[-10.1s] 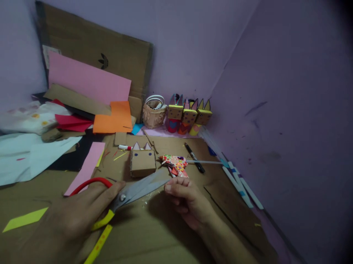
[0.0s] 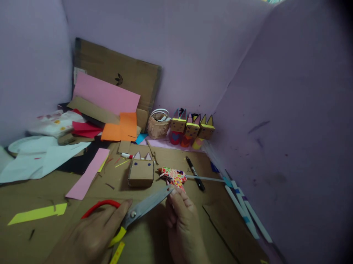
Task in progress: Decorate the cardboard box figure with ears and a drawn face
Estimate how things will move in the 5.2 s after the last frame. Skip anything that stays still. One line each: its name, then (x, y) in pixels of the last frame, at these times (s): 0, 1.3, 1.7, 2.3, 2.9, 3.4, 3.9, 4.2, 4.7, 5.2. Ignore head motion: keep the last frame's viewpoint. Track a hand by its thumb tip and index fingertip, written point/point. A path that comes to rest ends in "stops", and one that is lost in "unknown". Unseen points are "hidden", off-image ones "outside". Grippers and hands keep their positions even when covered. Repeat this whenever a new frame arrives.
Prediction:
scissors with red and yellow handles: (133, 215) (132, 218) hidden hidden (121, 198) (122, 196) (123, 195) (120, 190) (103, 183) (104, 184)
tiny cardboard scrap: (170, 188) (172, 187) (168, 184) (149, 203) (134, 217) (134, 218) (134, 217) (142, 214) (131, 228) hidden
right hand: (171, 187)/(168, 196) (173, 188)/(168, 192) (171, 185)/(168, 192) (152, 200)/(155, 211) (128, 217)/(133, 224) (133, 217)/(129, 228) (129, 221)/(132, 226) (141, 211)/(142, 213) (144, 240)/(126, 235) (138, 232)/(130, 225)

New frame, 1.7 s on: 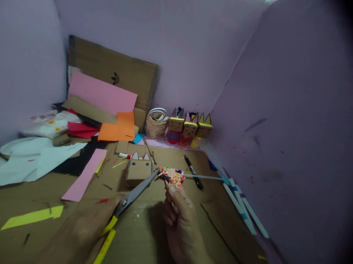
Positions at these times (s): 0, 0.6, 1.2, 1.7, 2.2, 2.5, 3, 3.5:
scissors with red and yellow handles: hidden hidden (119, 199) (120, 197) (121, 196) (117, 191) (100, 184) (101, 185)
tiny cardboard scrap: (167, 184) (147, 204) (132, 218) (132, 219) (132, 218) (140, 215) (130, 228) hidden
right hand: (169, 185)/(167, 191) (150, 200)/(153, 211) (126, 218)/(131, 225) (130, 218)/(127, 229) (126, 222)/(130, 227) (139, 211)/(140, 213) (142, 241)/(124, 236) (137, 233)/(128, 226)

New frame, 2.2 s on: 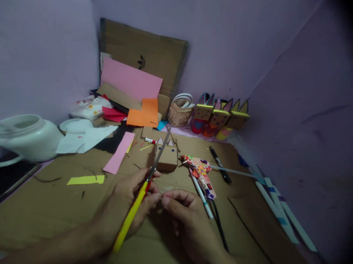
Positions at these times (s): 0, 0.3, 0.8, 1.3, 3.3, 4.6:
scissors with red and yellow handles: (151, 175) (148, 170) (132, 162) (134, 163) (135, 165) hidden
tiny cardboard scrap: (162, 196) (169, 194) (158, 204) hidden (161, 200) (173, 185)
left hand: (156, 190)/(158, 176) (152, 185)/(154, 173) (138, 173)/(139, 162) (137, 176)/(140, 166) (134, 174)/(137, 164) unknown
right hand: (160, 198)/(160, 203) (169, 191)/(168, 193) (170, 217)/(153, 209) (165, 209)/(157, 202) (173, 216)/(156, 201) (171, 189)/(176, 182)

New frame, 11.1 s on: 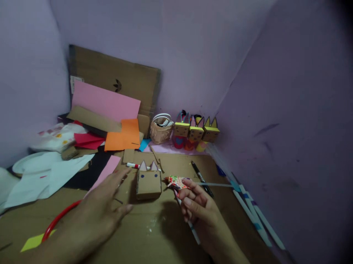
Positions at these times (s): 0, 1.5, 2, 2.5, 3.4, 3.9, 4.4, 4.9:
cardboard box figure with pink ears and blue eyes: (149, 184) (154, 189) stops
left hand: (129, 197)/(133, 168) (145, 205)/(146, 180) (146, 205)/(146, 181) (148, 206)/(147, 180) (144, 204)/(148, 180) unknown
right hand: (184, 198)/(182, 183) (166, 200)/(157, 194) (167, 200)/(163, 191) (165, 199)/(163, 190) (167, 195)/(172, 192) (170, 197)/(172, 202) (181, 186)/(177, 188) (181, 195)/(188, 202)

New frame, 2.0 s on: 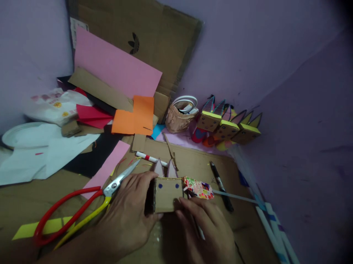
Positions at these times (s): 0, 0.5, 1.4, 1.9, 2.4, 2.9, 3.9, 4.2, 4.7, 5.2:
colorful patterned hot glue gun: (198, 189) (198, 189) (198, 189) (198, 189) (198, 189) (198, 190) (229, 186) (216, 200) (209, 203) (207, 203)
right hand: (183, 211)/(180, 201) (182, 212)/(180, 199) (190, 215)/(193, 208) (192, 218)/(197, 231) (206, 204)/(201, 204) (196, 202)/(203, 211) (220, 209)/(213, 203) (214, 220)/(208, 201) (205, 220)/(197, 197) (206, 224)/(199, 197)

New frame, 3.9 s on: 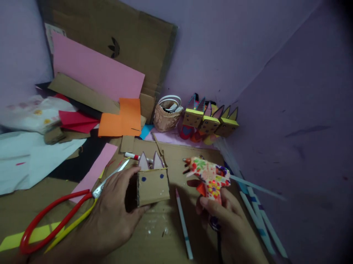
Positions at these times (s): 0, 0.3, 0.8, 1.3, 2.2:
colorful patterned hot glue gun: (210, 175) (200, 188) (193, 192) (193, 193) (195, 195)
left hand: (143, 197)/(139, 169) (137, 193)/(138, 167) (132, 199)/(139, 171) (132, 201)/(143, 173) (130, 203)/(145, 176)
right hand: (201, 195)/(198, 191) (198, 206)/(195, 191) (190, 207)/(183, 189) (191, 211)/(186, 189) (192, 212)/(190, 192)

